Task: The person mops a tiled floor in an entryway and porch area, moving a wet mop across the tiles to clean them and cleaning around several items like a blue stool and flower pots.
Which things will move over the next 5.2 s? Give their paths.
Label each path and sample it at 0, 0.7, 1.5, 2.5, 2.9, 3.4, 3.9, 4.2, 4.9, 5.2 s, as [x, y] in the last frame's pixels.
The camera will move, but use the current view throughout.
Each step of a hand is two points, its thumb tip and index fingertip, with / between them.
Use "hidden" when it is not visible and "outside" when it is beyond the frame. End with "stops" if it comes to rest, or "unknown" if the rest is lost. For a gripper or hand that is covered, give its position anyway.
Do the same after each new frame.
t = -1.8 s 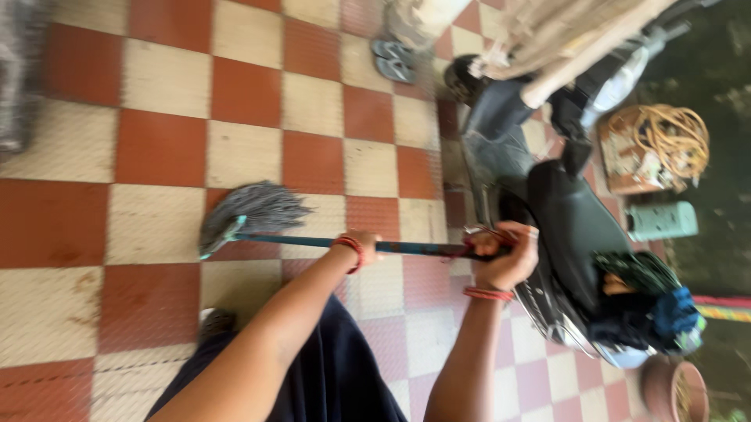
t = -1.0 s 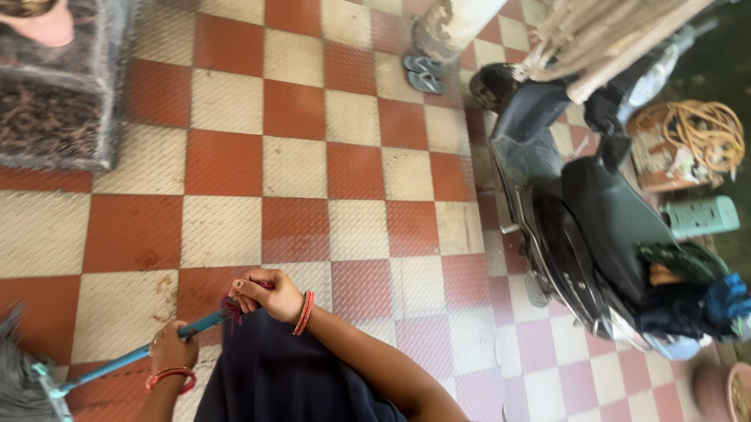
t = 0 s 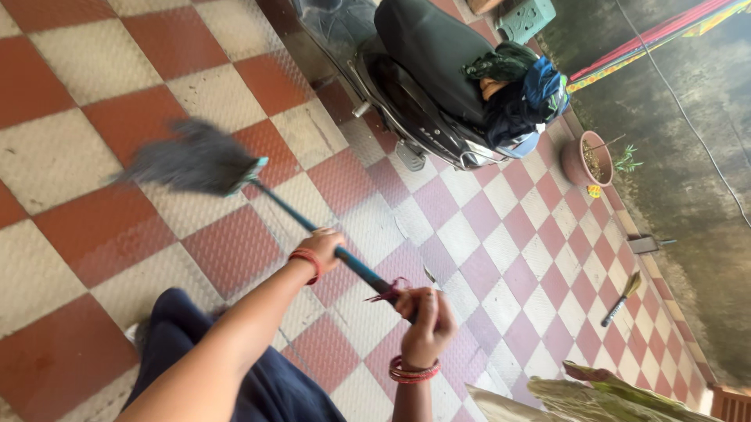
gray string mop with blue handle: [287, 209] [258, 247] outside [148, 240] [342, 223] [347, 265] [104, 324] outside outside [86, 294]
left hand: [336, 256]/[338, 250] [349, 254]/[340, 240] outside [239, 259]/[231, 246] [359, 270]/[361, 266] [405, 298]/[399, 286] [242, 289]/[235, 265] [24, 380]/[20, 368] [49, 375]/[18, 369] [205, 274]/[190, 266]
right hand: [430, 292]/[409, 295] [484, 231]/[452, 231] outside [299, 289]/[285, 294] [428, 328]/[412, 325] [546, 320]/[516, 306] [354, 221]/[327, 226] [80, 304]/[75, 313] [16, 364]/[7, 376] [250, 292]/[240, 299]

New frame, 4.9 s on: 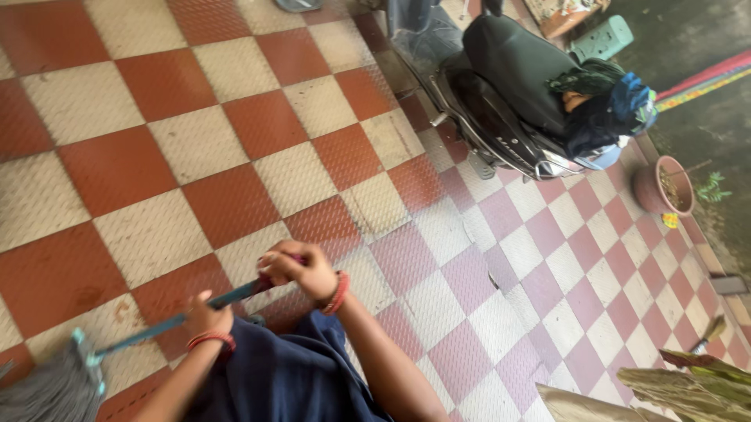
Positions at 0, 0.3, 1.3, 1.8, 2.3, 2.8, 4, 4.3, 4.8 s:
gray string mop with blue handle: [147, 333] [285, 228] [454, 224] [298, 249] [49, 407] [182, 312] [398, 271] [233, 316] outside
left hand: [227, 298]/[209, 289] [338, 238]/[328, 229] [495, 262]/[487, 253] [384, 243]/[372, 224] [161, 346]/[151, 343] [241, 283]/[243, 275] [464, 294]/[456, 280] [335, 296]/[327, 279] outside
right hand: [273, 256]/[264, 264] [423, 228]/[413, 234] [655, 249]/[624, 242] [511, 168]/[488, 173] [197, 277]/[191, 285] [310, 249]/[305, 260] [641, 305]/[602, 295] [457, 256]/[433, 260] outside

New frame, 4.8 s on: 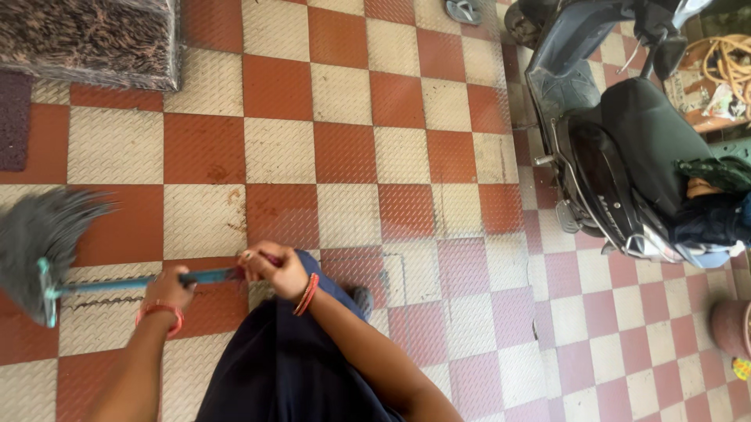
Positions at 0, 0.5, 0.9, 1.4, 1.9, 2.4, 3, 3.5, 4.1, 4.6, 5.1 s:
gray string mop with blue handle: [117, 284] [246, 260] [438, 278] [502, 335] [386, 303] [127, 327] [178, 368] [441, 335] [502, 356] [346, 338] [115, 393]
left hand: [197, 279]/[190, 273] [305, 260]/[297, 258] [455, 317]/[454, 310] [521, 386]/[519, 375] [443, 330]/[440, 321] [220, 302]/[215, 298] [251, 337]/[248, 338] [463, 363]/[461, 355] [525, 405]/[520, 387] [416, 359]/[406, 341] [202, 367]/[195, 348]
right hand: [252, 256]/[246, 264] [388, 264]/[377, 269] [570, 407]/[550, 403] outside [614, 407]/[583, 389] [284, 304]/[265, 314] [313, 368]/[306, 364] outside outside outside/[541, 410] [261, 386]/[254, 388]

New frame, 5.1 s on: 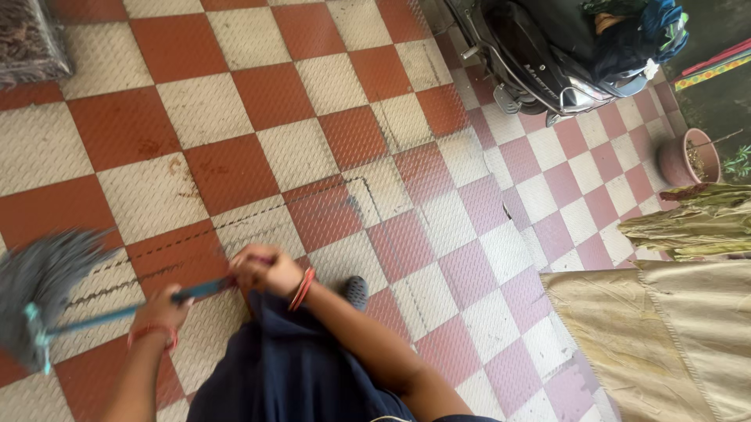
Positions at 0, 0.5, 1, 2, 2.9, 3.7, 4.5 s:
gray string mop with blue handle: [103, 318] [250, 256] [475, 184] [466, 215] [254, 348] [504, 174] [527, 207]
left hand: [191, 297]/[179, 286] [290, 243]/[281, 240] [478, 223]/[476, 217] [480, 244]/[473, 235] [301, 307]/[285, 298] [503, 214]/[505, 203] [564, 249]/[555, 240]
right hand: [240, 264]/[234, 269] [364, 231]/[359, 238] [565, 255]/[556, 256] [622, 250]/[590, 246] [365, 275]/[358, 278] [605, 238]/[592, 240] [735, 258]/[701, 251]

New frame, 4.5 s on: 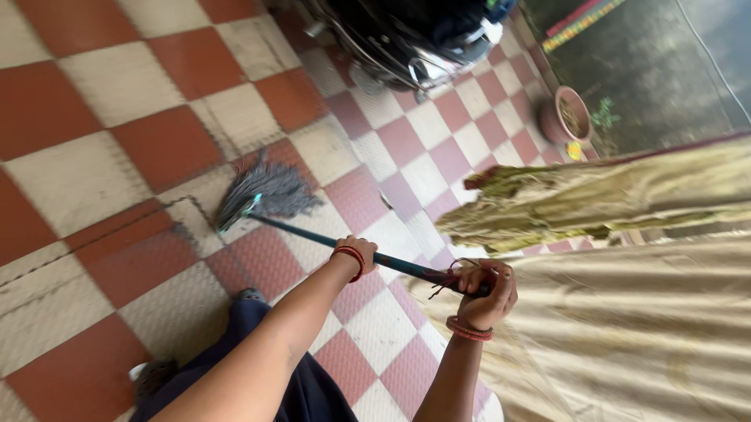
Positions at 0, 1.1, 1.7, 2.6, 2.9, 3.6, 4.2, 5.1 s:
gray string mop with blue handle: [303, 232] outside [159, 187] [328, 195] [213, 226] outside outside outside
left hand: [377, 267]/[370, 256] outside [228, 226]/[228, 211] [383, 225]/[389, 224] [306, 229]/[312, 223] outside [94, 301]/[94, 291] [74, 331]/[74, 314]
right hand: [511, 273]/[482, 266] outside [298, 235]/[280, 248] [522, 231]/[494, 222] [455, 196]/[418, 196] outside [90, 212]/[99, 232] [89, 211]/[86, 234]

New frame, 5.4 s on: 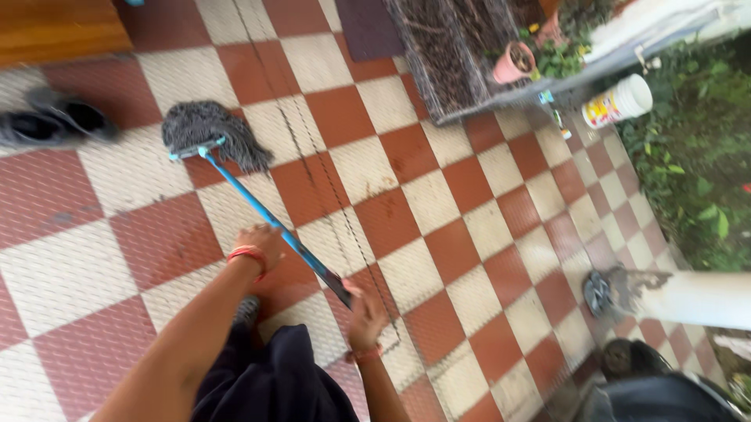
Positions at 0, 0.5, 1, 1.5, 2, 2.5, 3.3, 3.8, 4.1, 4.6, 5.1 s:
gray string mop with blue handle: [246, 195] [226, 156] [342, 286] [345, 283] [327, 242] [338, 269] [238, 104] [234, 68] [303, 154] [356, 264] [295, 148]
left hand: [284, 255]/[277, 234] [221, 306]/[209, 292] [351, 336]/[341, 327] [327, 331]/[320, 318] [362, 295]/[368, 261] [388, 343]/[392, 331] [248, 237]/[237, 216] [221, 241]/[210, 226] [295, 259]/[287, 243] [344, 300]/[340, 282] [280, 260]/[269, 248]
right hand: [358, 291]/[351, 284] [306, 227]/[307, 213] [466, 397]/[464, 379] [470, 372]/[466, 355] [480, 348]/[477, 333] [449, 398]/[445, 378] [302, 184]/[303, 176] [312, 147]/[311, 128] [401, 247]/[401, 233] [469, 376]/[472, 363] [368, 233]/[371, 221]

